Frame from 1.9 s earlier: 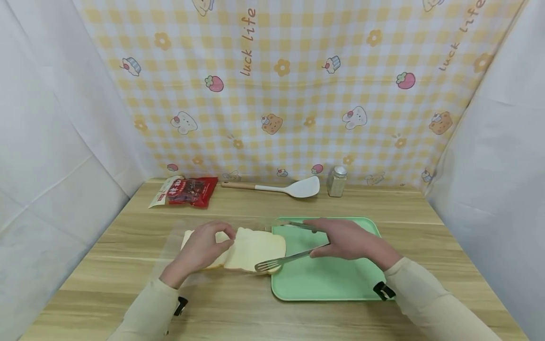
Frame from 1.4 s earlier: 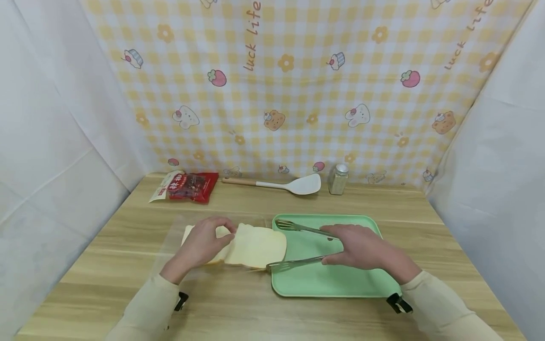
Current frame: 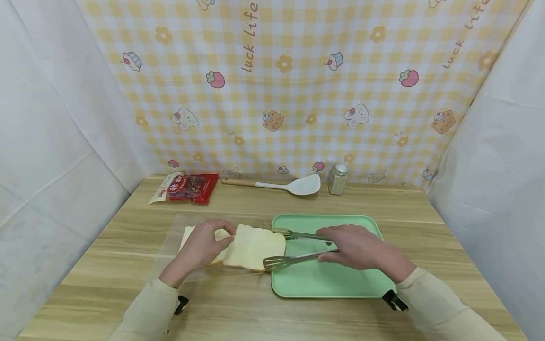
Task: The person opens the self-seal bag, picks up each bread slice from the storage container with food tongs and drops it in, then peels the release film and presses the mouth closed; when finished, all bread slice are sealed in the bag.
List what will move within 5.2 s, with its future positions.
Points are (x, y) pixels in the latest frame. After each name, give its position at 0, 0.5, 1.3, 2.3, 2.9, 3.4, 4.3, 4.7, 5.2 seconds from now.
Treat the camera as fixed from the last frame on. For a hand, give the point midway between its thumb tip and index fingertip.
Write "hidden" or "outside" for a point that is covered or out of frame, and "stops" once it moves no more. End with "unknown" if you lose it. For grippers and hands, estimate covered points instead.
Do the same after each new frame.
metal food tongs: (315, 246) (316, 249) (309, 248) (296, 243) (284, 245) (271, 244) (263, 241) stops
bread slice: (255, 248) (254, 250) (247, 248) (236, 246) (227, 247) (219, 248) (213, 246) stops
right hand: (315, 250) (316, 253) (310, 251) (297, 246) (282, 248) (271, 248) (264, 246) stops

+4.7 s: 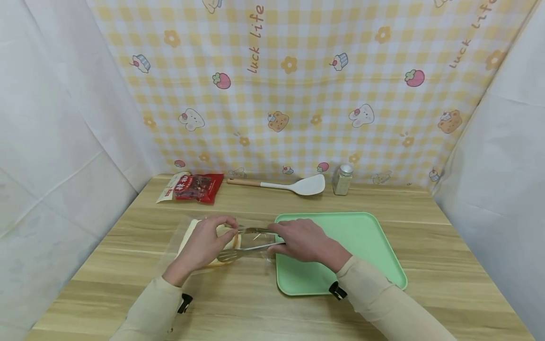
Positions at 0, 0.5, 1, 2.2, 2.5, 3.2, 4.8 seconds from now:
metal food tongs: (267, 240) (266, 240) (264, 239) (348, 233) (404, 233) (449, 265) (446, 273)
left hand: (233, 231) (233, 231) (233, 232) (236, 233) (238, 234) (237, 215) (224, 211)
right hand: (266, 244) (265, 243) (264, 242) (346, 234) (404, 231) (452, 266) (453, 259)

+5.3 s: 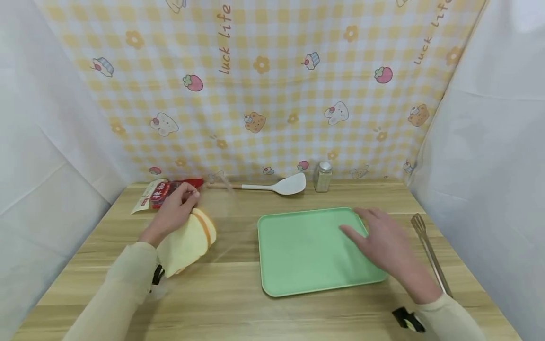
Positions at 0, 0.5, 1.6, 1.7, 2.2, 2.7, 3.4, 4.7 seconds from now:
bread slice: (185, 243) (197, 237) (202, 233) (205, 234) (209, 236) (214, 242) (215, 245) (208, 256)
bread slice: (203, 229) (209, 217) (200, 208) (201, 207) (202, 211) (204, 218) (212, 223) hidden
clear self-seal bag: (198, 234) (207, 224) (205, 220) (207, 220) (207, 221) (210, 225) (212, 227) (205, 232)
left hand: (193, 195) (185, 189) (155, 199) (153, 201) (153, 210) (156, 215) (161, 197) (163, 203)
right hand: (346, 220) (257, 222) (243, 200) (243, 199) (242, 199) (246, 200) (244, 198) (153, 201)

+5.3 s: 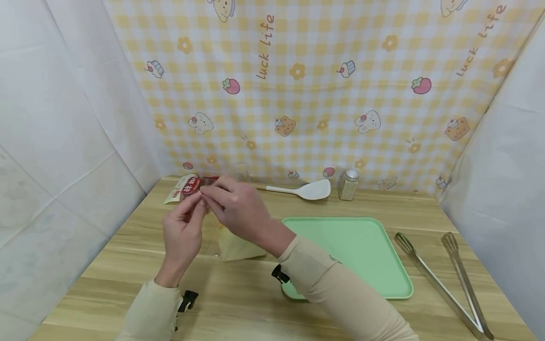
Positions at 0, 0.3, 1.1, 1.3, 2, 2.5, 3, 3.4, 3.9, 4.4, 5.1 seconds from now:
thin clear release film strip: hidden hidden hidden (223, 183) (244, 172) (276, 165) (298, 160) (311, 159) (323, 160) (341, 161) hidden
left hand: (200, 197) (202, 198) (208, 193) (207, 193) (200, 190) (197, 190) (191, 188) (187, 187) stops
right hand: (197, 195) (201, 194) (213, 179) (224, 170) (261, 159) (299, 150) (328, 148) (344, 146) (361, 146) (376, 150) (435, 198)

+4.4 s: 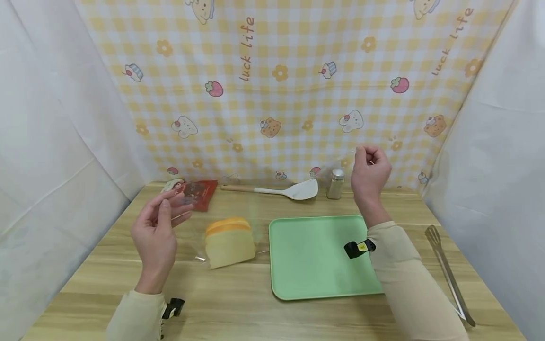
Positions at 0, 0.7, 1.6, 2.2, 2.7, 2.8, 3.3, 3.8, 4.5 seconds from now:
right hand: (358, 149) (416, 193) (385, 231) (360, 213) (260, 201) (250, 198) (249, 193) (254, 193) (249, 189)

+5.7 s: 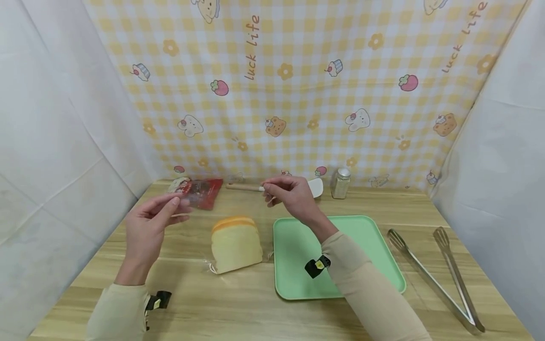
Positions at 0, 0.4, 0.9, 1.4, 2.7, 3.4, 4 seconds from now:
left hand: (175, 197) (175, 196) (173, 196) (173, 199) (171, 211) (175, 202) (178, 197)
right hand: (261, 187) (261, 184) (263, 183) (264, 184) (264, 176) (266, 175) (275, 145)

